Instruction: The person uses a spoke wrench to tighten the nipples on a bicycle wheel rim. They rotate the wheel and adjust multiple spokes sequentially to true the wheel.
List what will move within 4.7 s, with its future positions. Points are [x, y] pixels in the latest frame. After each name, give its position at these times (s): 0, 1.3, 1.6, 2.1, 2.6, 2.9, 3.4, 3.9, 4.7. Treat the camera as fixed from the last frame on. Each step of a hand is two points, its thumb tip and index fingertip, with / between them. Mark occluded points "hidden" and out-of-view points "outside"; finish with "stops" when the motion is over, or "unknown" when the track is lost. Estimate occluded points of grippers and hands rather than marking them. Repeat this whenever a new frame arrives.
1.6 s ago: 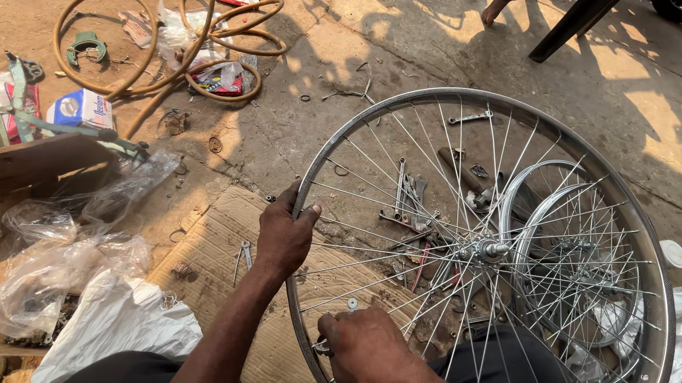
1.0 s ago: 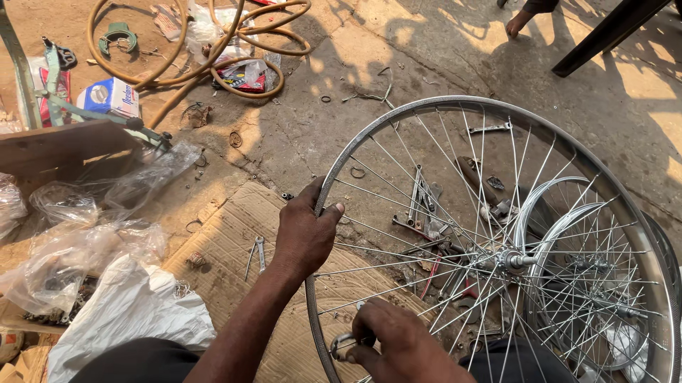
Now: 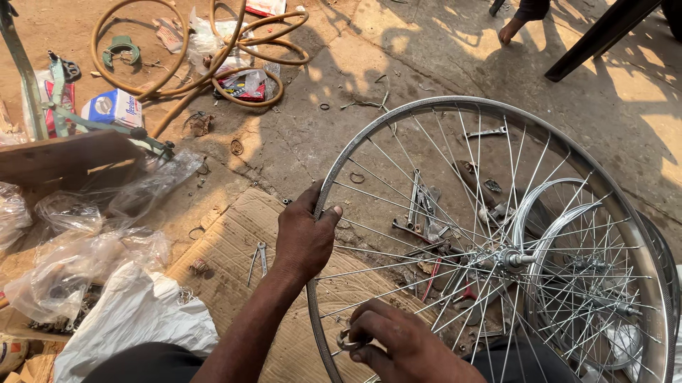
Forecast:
large silver spoked bicycle wheel: [499, 261] [530, 262] [493, 250] [483, 246] stops
round metal spoke wrench: [350, 339] [373, 350] [372, 346] [343, 345] stops
left hand: [337, 211]/[322, 186] [358, 213]/[343, 177] [344, 212]/[335, 183] [335, 210]/[325, 181] [339, 210]/[323, 181] [334, 211]/[322, 181] [330, 214]/[318, 185] [334, 214]/[322, 183] [339, 209]/[325, 178]
right hand: [351, 356]/[356, 338] [373, 352]/[374, 343] [370, 349]/[365, 334] [362, 337]/[350, 323] [351, 366]/[336, 329] [355, 342]/[336, 325] [349, 364]/[344, 342] [359, 375]/[352, 352] [357, 352]/[352, 339]

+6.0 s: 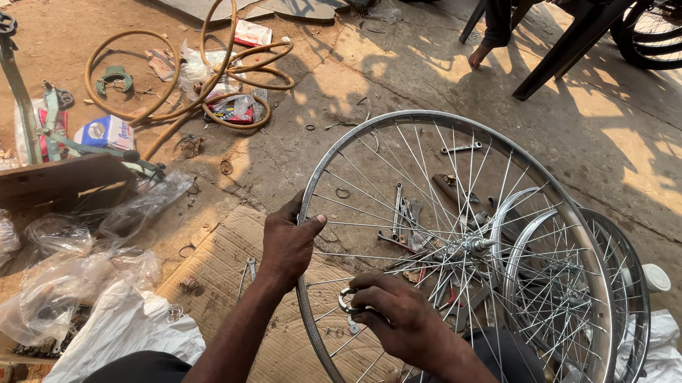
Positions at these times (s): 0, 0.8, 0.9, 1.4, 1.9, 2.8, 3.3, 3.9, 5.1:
large silver spoked bicycle wheel: [460, 250] [455, 260] [462, 258] [455, 241] [461, 243] [453, 244] [460, 250] [467, 246] [472, 238]
round metal spoke wrench: [351, 300] [329, 350] [338, 351] [350, 351] [351, 346] [351, 308] [343, 313] [341, 353] hidden
left hand: [324, 220]/[310, 192] [319, 208]/[309, 182] [321, 215]/[309, 185] [312, 224]/[305, 188] [319, 221]/[310, 190] [310, 226]/[296, 200] [309, 229]/[296, 209] [315, 224]/[304, 199] [320, 211]/[317, 187]
right hand: [352, 319]/[351, 306] [332, 360]/[326, 351] [339, 362]/[335, 349] [355, 372]/[338, 338] [354, 358]/[356, 343] [351, 324]/[352, 311] [354, 329]/[348, 324] [342, 348]/[331, 340] [335, 323]/[342, 315]

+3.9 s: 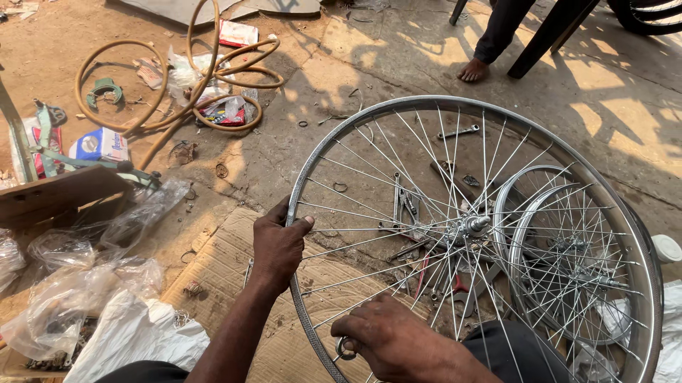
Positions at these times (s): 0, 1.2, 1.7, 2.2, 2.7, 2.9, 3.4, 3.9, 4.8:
large silver spoked bicycle wheel: [467, 231] [472, 222] [472, 276] [455, 269] [468, 276] [474, 273] [476, 277] [483, 278] [475, 278]
round metal spoke wrench: [346, 347] hidden hidden hidden [336, 352] [352, 352] [348, 338] [339, 341] [345, 362]
left hand: [311, 220]/[299, 196] [316, 207]/[312, 183] [331, 219]/[321, 187] [329, 209]/[325, 186] [341, 218]/[326, 188] [346, 224]/[337, 203] [348, 241]/[331, 211] [338, 237]/[329, 208] [339, 239]/[327, 212]
right hand: [346, 342]/[336, 334] [340, 318]/[347, 309] unknown

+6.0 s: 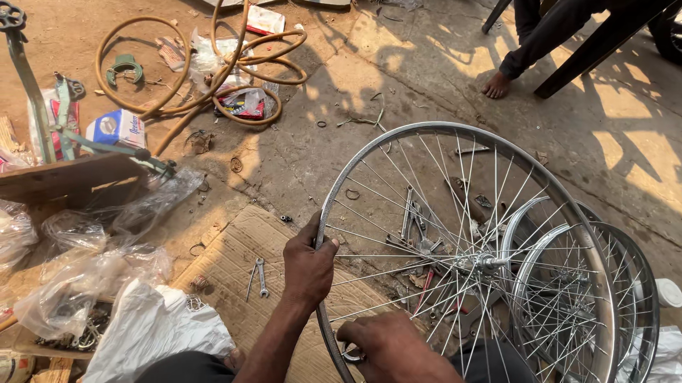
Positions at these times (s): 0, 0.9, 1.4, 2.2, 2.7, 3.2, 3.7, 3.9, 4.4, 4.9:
round metal spoke wrench: [351, 352] [342, 313] [330, 319] [329, 314] [327, 315] [329, 316] [351, 304] [352, 305] [333, 309] [328, 312]
left hand: [334, 241]/[324, 209] [327, 239]/[316, 211] [327, 240]/[314, 210] [322, 242]/[310, 214] [322, 242]/[311, 216] [321, 240]/[311, 213] stops
right hand: [360, 350]/[343, 333] [344, 315]/[340, 309] [330, 321]/[335, 302] [331, 322]/[337, 306] [327, 331]/[330, 317] [332, 323]/[341, 313] [344, 317]/[353, 308] [344, 315]/[353, 305] [330, 327]/[335, 319] [324, 309]/[326, 307]

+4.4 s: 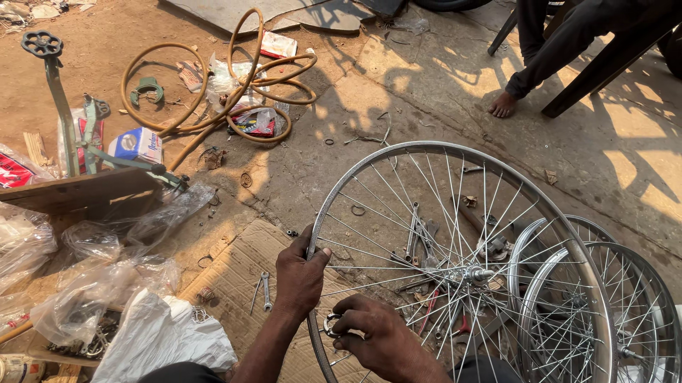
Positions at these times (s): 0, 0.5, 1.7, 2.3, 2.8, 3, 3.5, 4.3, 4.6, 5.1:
large silver spoked bicycle wheel: [465, 276] [465, 275] [464, 275] [482, 274] [455, 261] [453, 259] [453, 262] [451, 263] [453, 263] [458, 262]
round metal spoke wrench: [334, 324] [329, 327] [337, 291] [337, 343] [335, 333] [335, 331] [332, 336] [331, 339] [327, 341] [331, 336]
right hand: [331, 343]/[336, 335] [325, 324]/[328, 323] [339, 295]/[340, 286] [339, 346]/[340, 338] [348, 333]/[329, 301] [343, 354]/[332, 322] [343, 344]/[329, 331] [336, 352]/[326, 331] [334, 341]/[328, 326] [330, 355]/[328, 336]

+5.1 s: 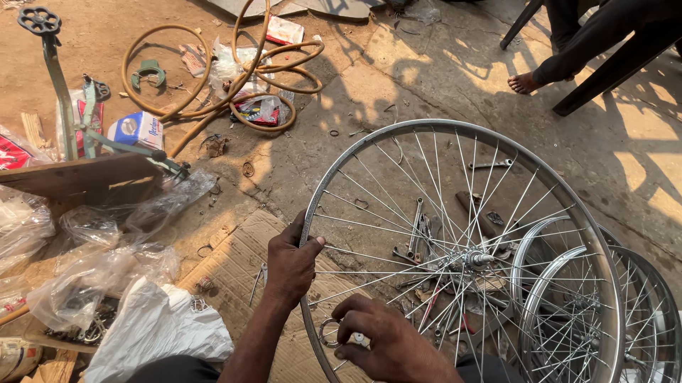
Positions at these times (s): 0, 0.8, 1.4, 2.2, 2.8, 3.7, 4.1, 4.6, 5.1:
large silver spoked bicycle wheel: [464, 262] [464, 263] [465, 262] [450, 279] [457, 282] [458, 281] [461, 281] [460, 283] [456, 288]
round metal spoke wrench: [331, 332] [328, 333] [336, 297] [321, 332] [321, 339] [322, 337] [323, 336] [348, 310] [321, 319]
left hand: [322, 240]/[311, 210] [323, 243]/[313, 213] [326, 240]/[316, 208] [327, 238]/[315, 210] [325, 241]/[318, 210] [324, 241]/[313, 211] [326, 240]/[314, 212] [329, 241]/[317, 212] [332, 249]/[316, 220]
right hand: [330, 352]/[329, 332] [342, 333]/[340, 324] [341, 304]/[339, 294] [323, 347]/[327, 334] [328, 353]/[323, 342] [329, 360]/[324, 328] [329, 335]/[328, 322] [357, 319]/[356, 302] [329, 338]/[327, 324]

